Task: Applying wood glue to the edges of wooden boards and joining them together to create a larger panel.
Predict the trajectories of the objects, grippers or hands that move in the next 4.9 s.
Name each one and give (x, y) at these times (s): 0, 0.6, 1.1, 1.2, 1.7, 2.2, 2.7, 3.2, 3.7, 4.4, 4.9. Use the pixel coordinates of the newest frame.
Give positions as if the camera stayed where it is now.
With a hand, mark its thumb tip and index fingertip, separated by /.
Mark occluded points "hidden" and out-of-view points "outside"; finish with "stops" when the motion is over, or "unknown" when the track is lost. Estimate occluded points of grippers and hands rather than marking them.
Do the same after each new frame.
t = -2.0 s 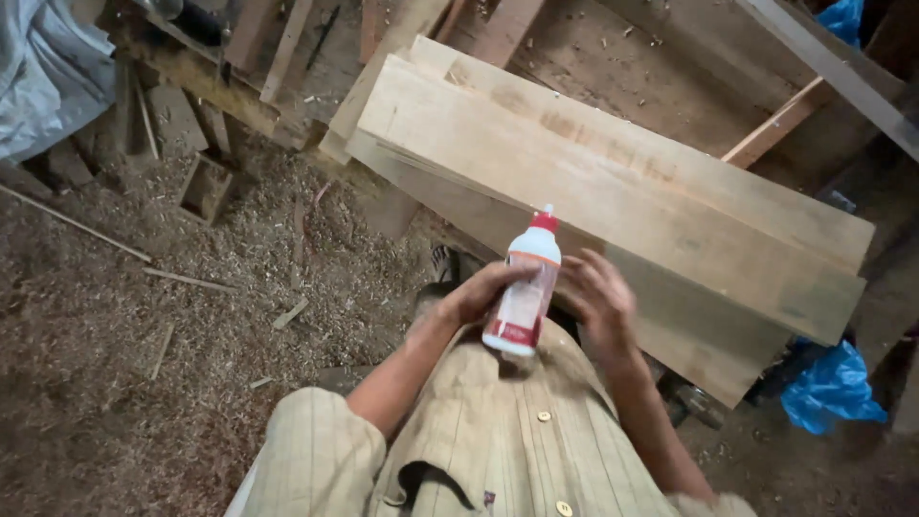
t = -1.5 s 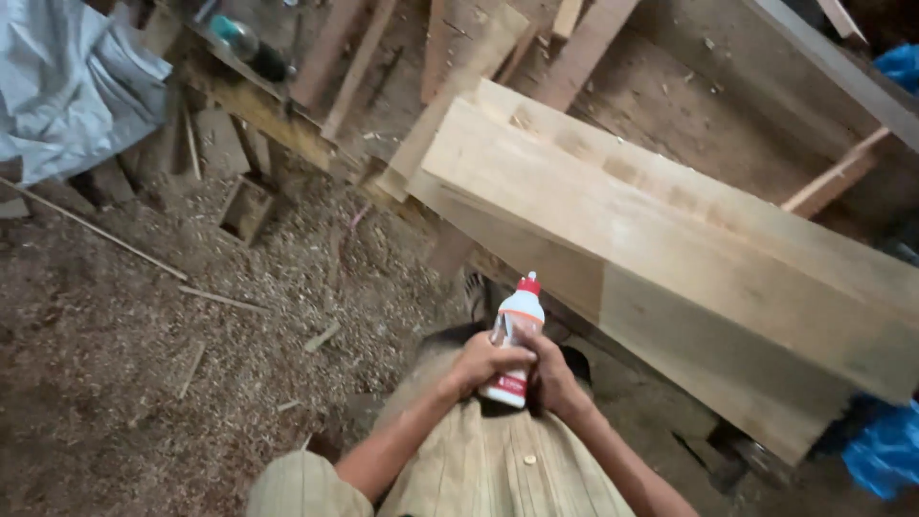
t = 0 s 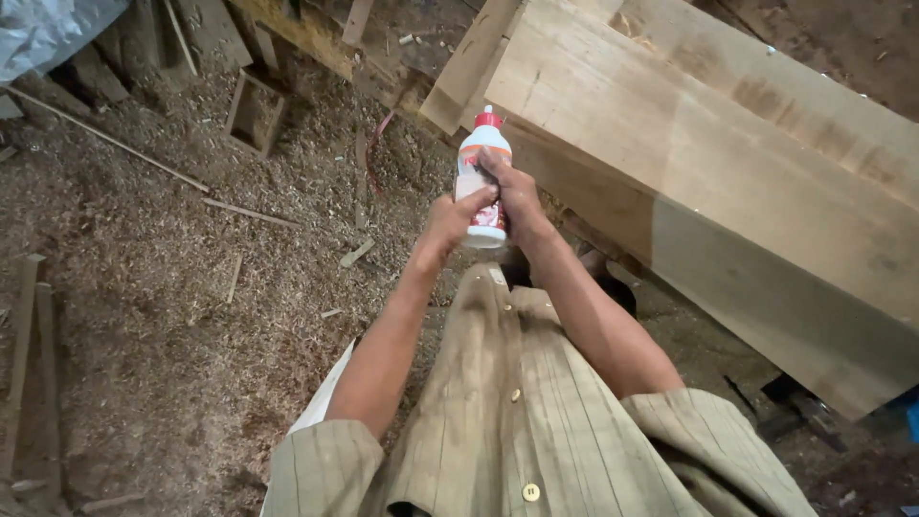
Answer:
white glue bottle with red cap: (484, 184) (495, 181) (572, 223) (596, 240) (702, 294) (772, 333) (857, 376) outside outside (760, 323) (604, 248)
left hand: (512, 195)/(494, 209) (528, 193)/(498, 203) (600, 240)/(571, 242) (624, 255)/(592, 255) (730, 303)/(678, 297) (775, 334)/(743, 326) (866, 381)/(833, 370) outside outside (782, 329)/(743, 314) (605, 244)/(585, 245)
right hand: (480, 152)/(475, 169) (489, 149)/(486, 165) (564, 194)/(560, 202) (589, 206)/(583, 215) (688, 266)/(681, 272) (775, 308)/(760, 313) (861, 353)/(845, 359) outside outside (752, 284)/(739, 294) (595, 209)/(596, 222)

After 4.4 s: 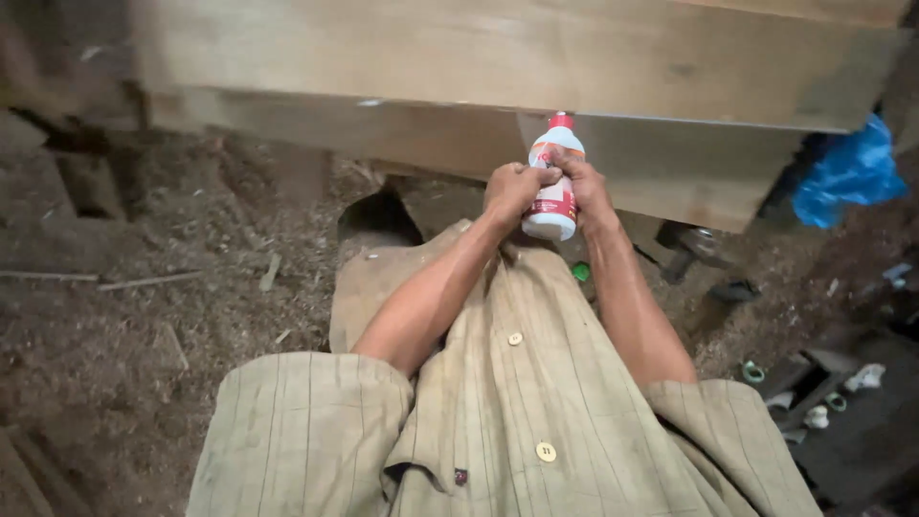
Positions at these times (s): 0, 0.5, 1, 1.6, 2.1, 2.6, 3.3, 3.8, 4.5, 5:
white glue bottle with red cap: (554, 181) (385, 173) (256, 159) (286, 182) (239, 176) (38, 16) (18, 48) stops
pale smooth wooden board: (531, 57) (531, 57) (531, 57) (531, 57) (531, 57) (531, 57) (532, 67) outside outside outside
wooden board with dark stains: outside outside outside outside outside outside outside outside (549, 42) (542, 58)
left hand: (558, 179)/(538, 179) (362, 174)/(359, 181) (229, 158)/(235, 168) (262, 201)/(253, 201) (254, 213)/(215, 189) (63, 59)/outside (138, 10)/(167, 50) outside outside outside
right hand: (539, 144)/(541, 158) (324, 144)/(355, 153) (154, 144)/(208, 145) (226, 182)/(259, 161) (205, 202)/(238, 148) (427, 224)/(447, 213) (608, 118)/(578, 126) outside (675, 39)/(676, 42) (646, 98)/(643, 118)

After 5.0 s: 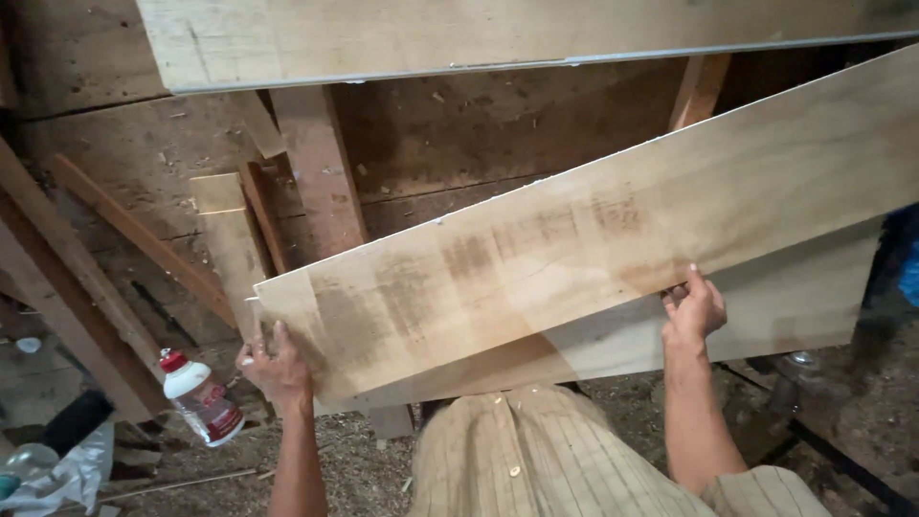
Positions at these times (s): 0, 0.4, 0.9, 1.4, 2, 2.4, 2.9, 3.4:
wooden board with dark stains: (574, 244) (573, 242) (588, 250) (528, 192) (523, 159) (522, 154) (517, 153) (526, 151)
left hand: (277, 325)/(254, 325) (262, 301)/(265, 309) (314, 387)/(326, 403) (208, 289)/(231, 318) (197, 219)/(216, 257) (193, 222)/(216, 252) (202, 222)/(222, 256) (241, 188)/(211, 174)
right hand: (692, 268)/(697, 280) (700, 259)/(698, 280) (701, 272)/(704, 279) (705, 227)/(699, 223) (683, 206)/(680, 203) (685, 207)/(678, 199) (682, 199)/(683, 196) (694, 195)/(690, 199)

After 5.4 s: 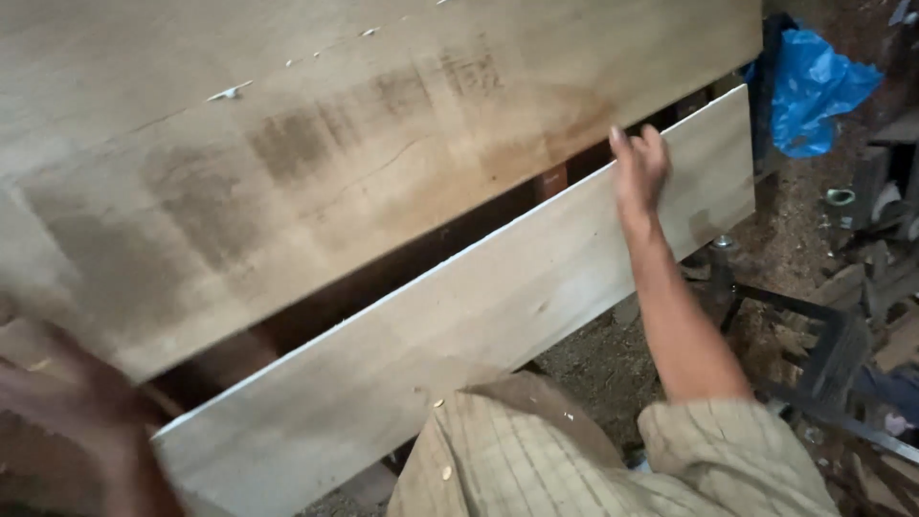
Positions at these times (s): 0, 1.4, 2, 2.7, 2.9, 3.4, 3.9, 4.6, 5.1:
white glue bottle with red cap: hidden outside (290, 510) (195, 445) (202, 444) (216, 431) (254, 407) (441, 307) (612, 218)
left hand: (65, 362)/(34, 347) outside outside (201, 495)/(206, 473) (208, 493)/(204, 467) (233, 459)/(229, 452) (256, 430)/(258, 423) (447, 302)/(437, 311) (643, 209)/(613, 223)
right hand: (619, 136)/(640, 133) (579, 356)/(571, 331) (307, 485)/(309, 453) (162, 424)/(175, 431) (169, 416)/(180, 426) (171, 415)/(193, 403) (210, 405)/(236, 393) (424, 300)/(431, 299) (598, 196)/(599, 207)

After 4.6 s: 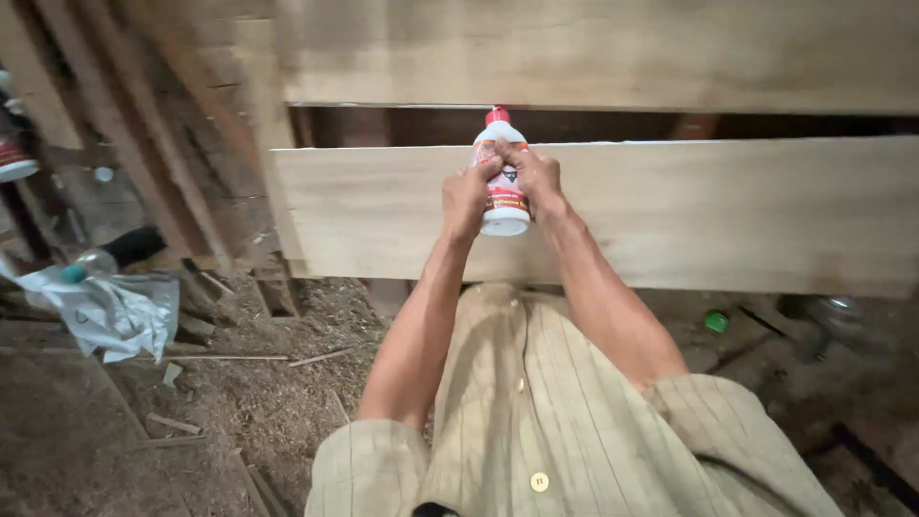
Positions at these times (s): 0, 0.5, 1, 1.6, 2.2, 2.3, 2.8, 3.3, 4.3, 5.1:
white glue bottle with red cap: (503, 175) (722, 183) outside outside outside outside outside (547, 174) (186, 178) (206, 174)
pale wooden board with small knots: (603, 215) (603, 215) (603, 215) (603, 215) (603, 215) (603, 215) (603, 215) (603, 215) (603, 215) (562, 214)
left hand: (508, 162)/(497, 175) (751, 172)/(712, 184) outside/(907, 185) outside outside outside outside (549, 168)/(536, 176) (200, 176)/(194, 185) (298, 213)/(277, 208)
right hand: (489, 148)/(498, 160) (714, 149)/(710, 169) (912, 157)/(902, 179) outside outside outside outside (527, 145)/(543, 159) (294, 210)/(318, 193) (626, 257)/(618, 241)

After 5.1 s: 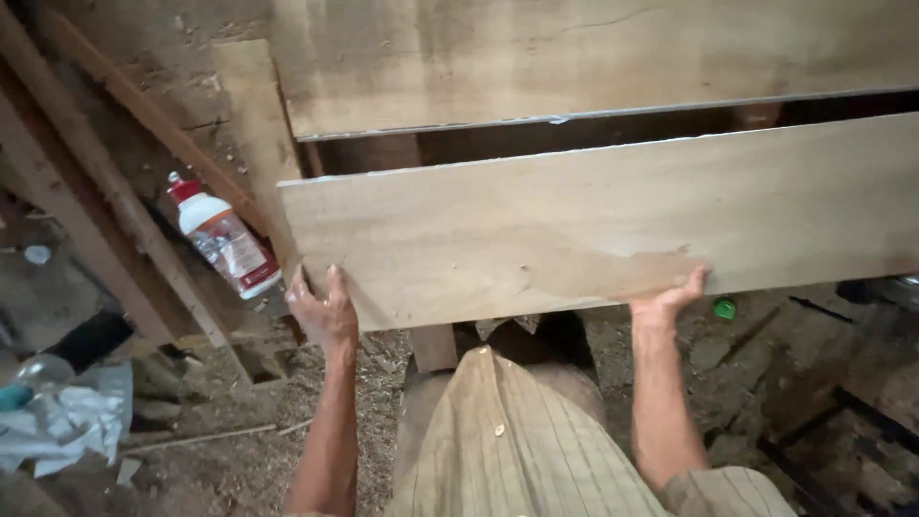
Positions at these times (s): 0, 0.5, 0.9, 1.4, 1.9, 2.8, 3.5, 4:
pale wooden board with small knots: (603, 227) (579, 194) (577, 192) (611, 205) (595, 210) (609, 206) (567, 199) (588, 194)
left hand: (333, 268)/(304, 266) (325, 233)/(306, 229) (339, 218)/(306, 211) (485, 55)/outside (484, 52)/outside (471, 63)/outside (278, 144)/(251, 117) (308, 147)/(288, 122)
right hand: (710, 266)/(684, 248) (722, 243)/(703, 245) (722, 231)/(716, 246) (733, 231)/(707, 222) (724, 232)/(705, 238) (763, 218)/(725, 218) (724, 225)/(701, 199) (729, 235)/(699, 202)

